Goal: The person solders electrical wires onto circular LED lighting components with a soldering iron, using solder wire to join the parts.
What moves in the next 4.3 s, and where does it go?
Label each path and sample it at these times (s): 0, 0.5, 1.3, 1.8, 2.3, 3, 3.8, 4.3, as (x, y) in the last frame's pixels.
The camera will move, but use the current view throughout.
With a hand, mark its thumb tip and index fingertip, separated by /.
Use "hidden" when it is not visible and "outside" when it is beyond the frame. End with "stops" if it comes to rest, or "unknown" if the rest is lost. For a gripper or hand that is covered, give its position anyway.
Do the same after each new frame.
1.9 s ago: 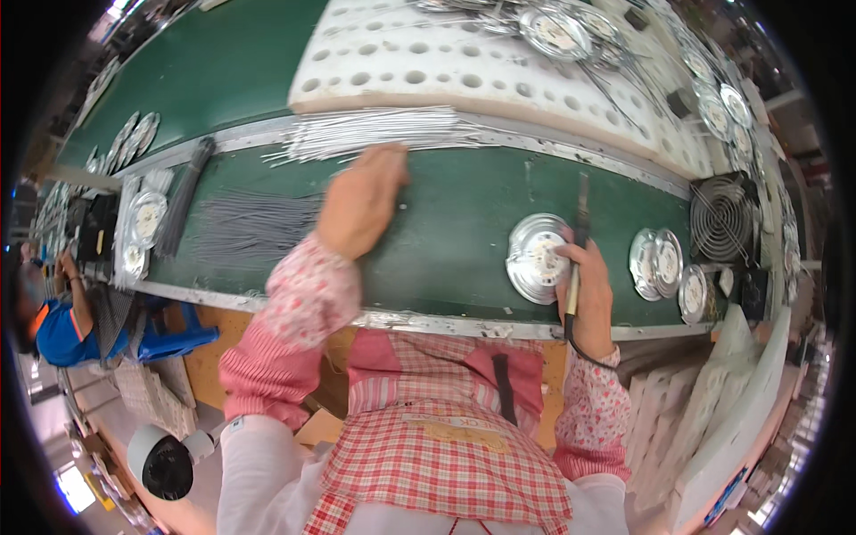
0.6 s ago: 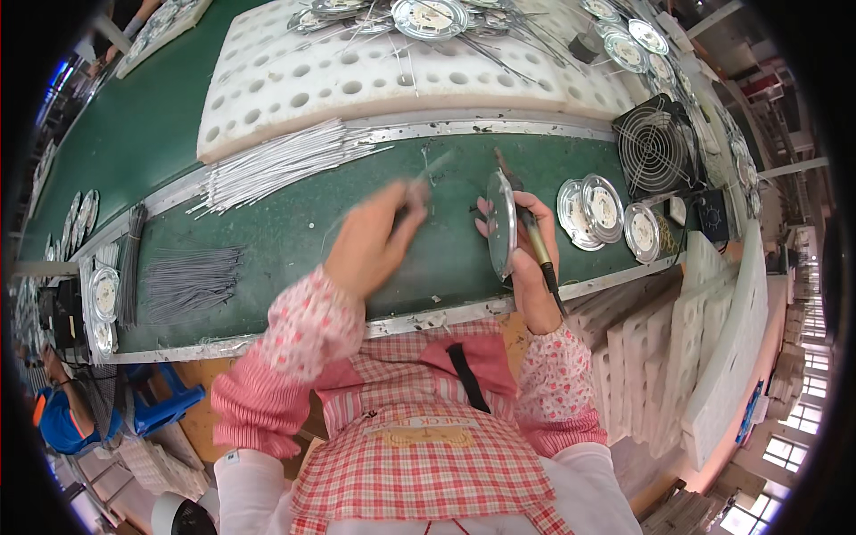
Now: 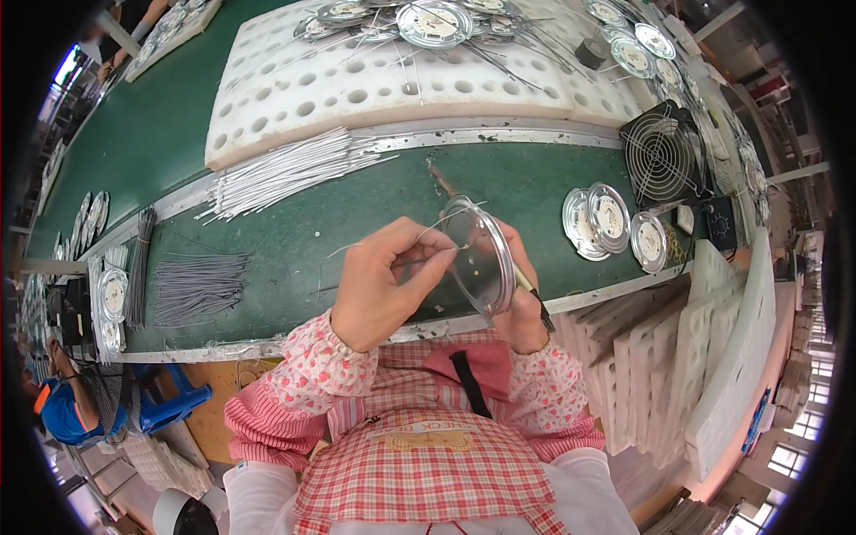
soldering iron: (498, 247) (494, 238) (532, 264) (519, 301) (517, 303) (520, 301) (498, 283) (539, 272)
round silver LED module: (480, 257) (451, 282) (449, 262) (449, 262) (449, 262) (449, 262) (468, 295) (492, 243)
thin solder wire: (350, 245) (376, 241) (324, 262) (366, 269) (389, 266) (375, 268) (340, 155) (356, 121)
gray lead wire: (417, 259) (401, 270) hidden hidden hidden hidden (376, 313) (381, 279)
left hand: (445, 260)/(444, 249) (423, 270)/(434, 269) (388, 253)/(377, 259) (426, 279)/(413, 284) (441, 279)/(430, 281) (425, 278)/(434, 264) (383, 165)/(380, 148) (403, 140)/(399, 135)
right hand: (514, 286)/(476, 215) (444, 347)/(467, 243) (501, 300)/(507, 258) (518, 301)/(498, 283) (518, 307)/(495, 287) (522, 298)/(498, 285) (472, 338)/(483, 284) (510, 270)/(520, 240)

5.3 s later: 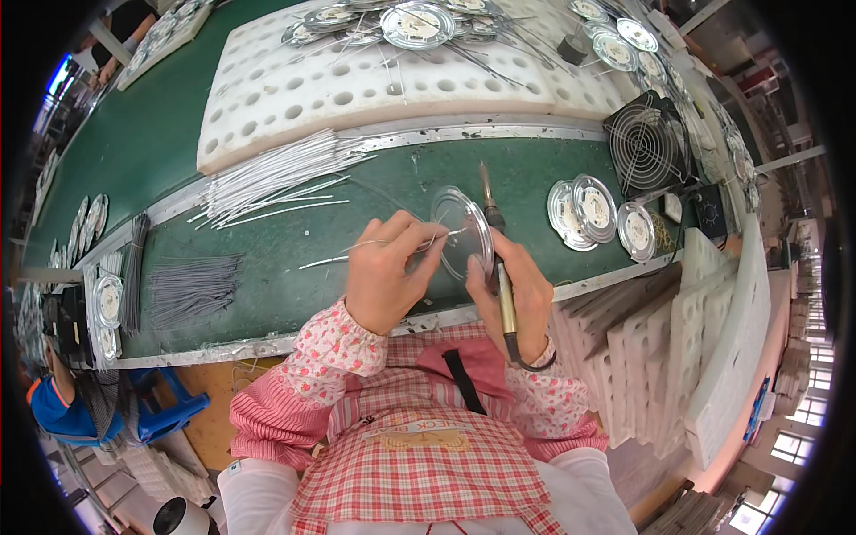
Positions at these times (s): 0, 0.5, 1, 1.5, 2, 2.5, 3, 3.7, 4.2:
soldering iron: (498, 247) (490, 236) (466, 219) (502, 272) (514, 282) (515, 282) (517, 294) (530, 210) (616, 230)
round silver LED module: (463, 237) (436, 250) (430, 250) (436, 255) (436, 255) (436, 255) (436, 255) (417, 180) (333, 65)
thin solder wire: (364, 243) (350, 239) (347, 233) (353, 248) (365, 243) (374, 246) (364, 272) hidden hidden
gray lead wire: (379, 193) (377, 183) (400, 179) (508, 201) (508, 201) (508, 201) (508, 201) hidden hidden
white lead wire: (368, 253) (339, 267) (329, 276) hidden hidden hidden hidden hidden (266, 121)
left hand: (434, 245)/(441, 233) (410, 255)/(414, 238) (438, 245)/(417, 238) (415, 264)/(410, 262) (420, 264)/(410, 265) (427, 265)/(417, 261) (405, 280)/(435, 250) (418, 155)/(406, 142) (225, 137)/(233, 158)
right hand: (474, 266)/(485, 225) (437, 301)/(468, 210) (420, 298)/(452, 195) (481, 283)/(490, 257) (505, 265)/(487, 264) (510, 267)/(491, 264) (510, 278)/(493, 268) (478, 265)/(524, 184) (604, 237)/(606, 200)

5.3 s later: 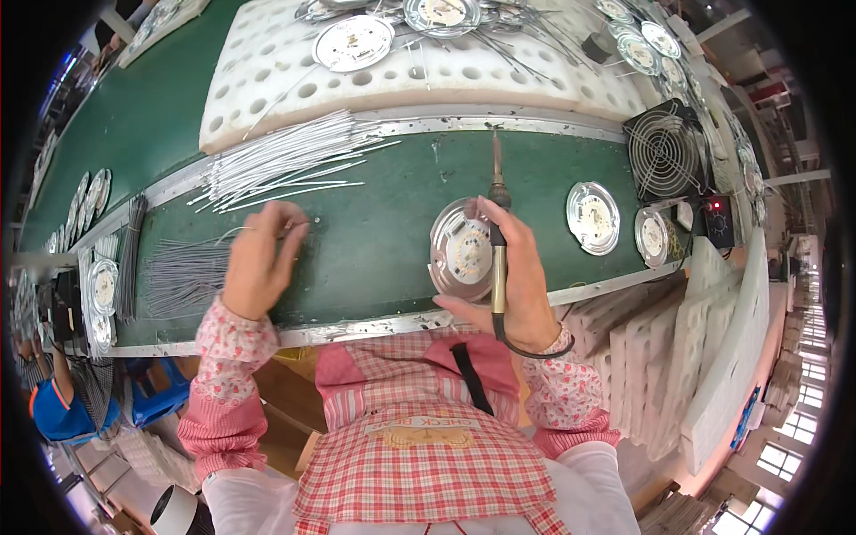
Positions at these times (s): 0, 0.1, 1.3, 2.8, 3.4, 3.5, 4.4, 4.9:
soldering iron: (499, 227) (502, 231) (498, 239) (529, 275) (475, 242) (491, 258) (523, 250) (492, 259)
round silver LED module: (464, 250) (470, 251) (456, 264) (448, 251) (446, 257) (460, 268) (479, 231) (455, 249)
thin solder wire: (243, 229) (262, 222) (357, 240) (384, 251) (357, 262) (359, 260) (372, 237) (361, 240)
gray lead wire: (221, 247) (244, 252) hidden (337, 263) (323, 278) (393, 262) (373, 200) (389, 186)
white lead wire: hidden hidden hidden hidden hidden hidden (381, 256) (352, 262)
left hand: (297, 229)/(296, 221) (332, 231)/(330, 223) (437, 233)/(443, 246) (429, 264)/(428, 256) (416, 276)/(440, 252) (375, 224)/(384, 202) (450, 244)/(452, 235) (433, 254)/(434, 237)
right hand: (446, 298)/(489, 203) (451, 303)/(491, 203) (429, 318)/(486, 218) (519, 269)/(502, 263) (445, 312)/(455, 234) (457, 322)/(478, 237) (494, 256)/(506, 223) (448, 302)/(476, 232)

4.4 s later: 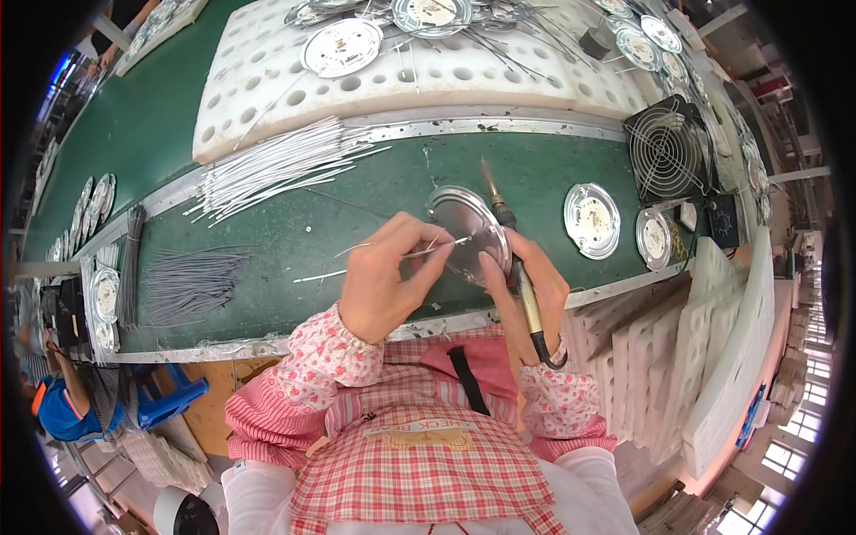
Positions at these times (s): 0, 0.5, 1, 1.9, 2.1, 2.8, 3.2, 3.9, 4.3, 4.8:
soldering iron: (515, 254) (481, 265) (472, 222) (504, 305) (505, 305) (525, 298) (464, 243) (495, 309) (482, 320) (487, 283)
round silver LED module: (469, 235) (445, 255) (430, 244) (433, 258) (433, 258) (433, 258) (426, 245) stops
thin solder wire: (361, 245) (351, 248) (342, 232) (369, 246) (360, 243) (353, 283) (348, 247) (367, 254) (351, 241) (354, 235)
gray lead wire: (361, 207) (375, 194) (430, 211) (519, 243) stops
white lead wire: (368, 265) (340, 270) (326, 272) (324, 250) (324, 250) (324, 250) (315, 225) (323, 222) stops
left hand: (440, 250)/(441, 240) (424, 260)/(424, 243) (438, 238)/(411, 238) (415, 267)/(419, 253) (415, 265)/(419, 252) (390, 275)/(424, 246) (408, 266)/(404, 248) (415, 260)/(414, 240) (413, 254)/(407, 243) (411, 250)/(407, 240)
right hand: (485, 261)/(496, 227) (438, 308)/(464, 237) (416, 295)/(464, 192) (496, 302)/(484, 289) (495, 301)/(481, 286) (492, 294)/(488, 266) (423, 275)/(466, 204) (483, 302)/(481, 286) (470, 306)/(470, 294) (459, 290)/(473, 251)

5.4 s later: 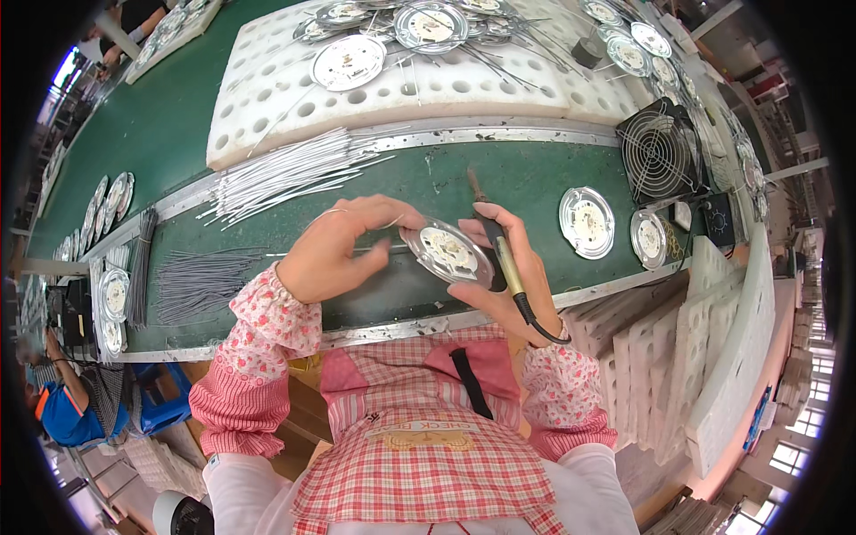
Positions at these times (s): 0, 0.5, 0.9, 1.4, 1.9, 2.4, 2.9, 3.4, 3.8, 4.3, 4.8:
soldering iron: (499, 245) (566, 237) (465, 266) (525, 212) (515, 222) (494, 237) (499, 239) (456, 230) (447, 236) (503, 300) (502, 298)
round silver LED module: (447, 253) (405, 25) (408, 39) stops
round silver LED module: (586, 222) (586, 222) (586, 222) (495, 221) (481, 241) (472, 249) (446, 270) (424, 266) (420, 261) (426, 264) (426, 264)
thin solder wire: (342, 210) (312, 18) (374, 278) (205, 267) (362, 236) (371, 241) (366, 240) (349, 241) (327, 232) (350, 257) (357, 256)
gray lead wire: hidden hidden hidden (251, 254) (377, 253) (402, 252) (392, 265) (338, 270) (296, 274) (307, 273) (307, 273)
left hand: (392, 243)/(414, 228) (370, 28)/(368, 21) (427, 300)/(415, 285) (259, 257)/(256, 251) (430, 252)/(436, 241) (446, 259)/(451, 246) (422, 270)/(427, 258) (406, 243)/(412, 256) (394, 229)/(373, 224) (407, 284)/(394, 288) (412, 278)/(400, 281)
right hand: (443, 293)/(483, 208) (538, 253)/(561, 219) (441, 298)/(446, 290) (484, 259)/(509, 187) (458, 302)/(497, 206) (493, 293)/(482, 212) (431, 320)/(477, 217) (419, 309)/(440, 210) (419, 297)/(437, 213) (490, 300)/(478, 288) (499, 292)/(482, 285)

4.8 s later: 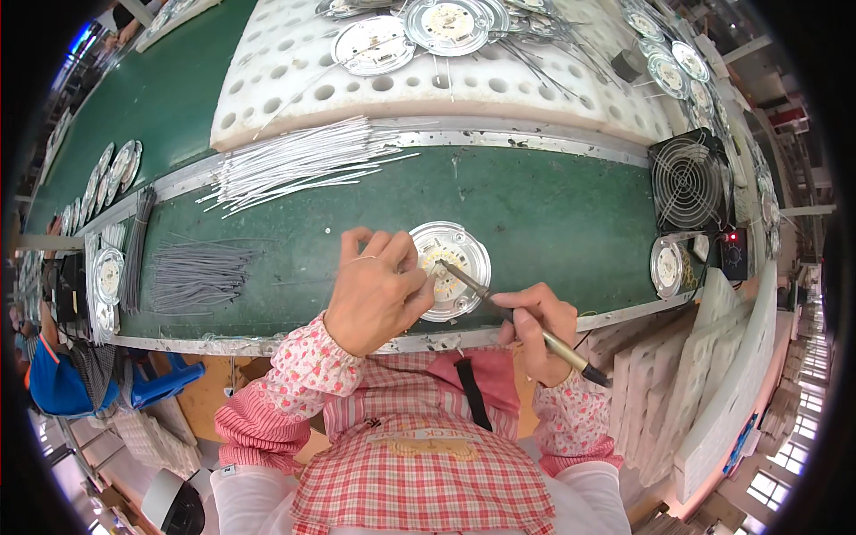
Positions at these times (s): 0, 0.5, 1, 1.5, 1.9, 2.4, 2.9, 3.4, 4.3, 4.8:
soldering iron: (519, 318) (519, 313) (544, 299) (497, 280) (506, 326) (500, 332) (462, 264) (479, 323) (470, 330) (480, 324)
round silver LED module: (443, 272) (443, 272) (443, 272) (443, 272) (443, 272) (443, 272) (414, 254) stops
thin solder wire: (368, 258) (374, 252) (359, 287) (352, 273) (354, 279) (357, 276) (331, 258) (345, 251) (333, 242) (335, 240)
left hand: (425, 287)/(412, 289) (430, 290)/(417, 289) (401, 291)/(433, 263) (399, 287)/(437, 264) (400, 291)/(434, 264) (408, 290)/(432, 264) (398, 282)/(403, 260) (401, 285)/(396, 276) (401, 257)/(390, 252) (399, 263)/(392, 256)
right hand: (517, 312)/(500, 302) (525, 304)/(502, 299) (538, 287)/(516, 278) (455, 300)/(484, 241) (502, 316)/(491, 303) (493, 329)/(483, 314) (424, 290)/(453, 228) (470, 316)/(468, 300) (458, 322)/(451, 309) (461, 321)/(464, 300)

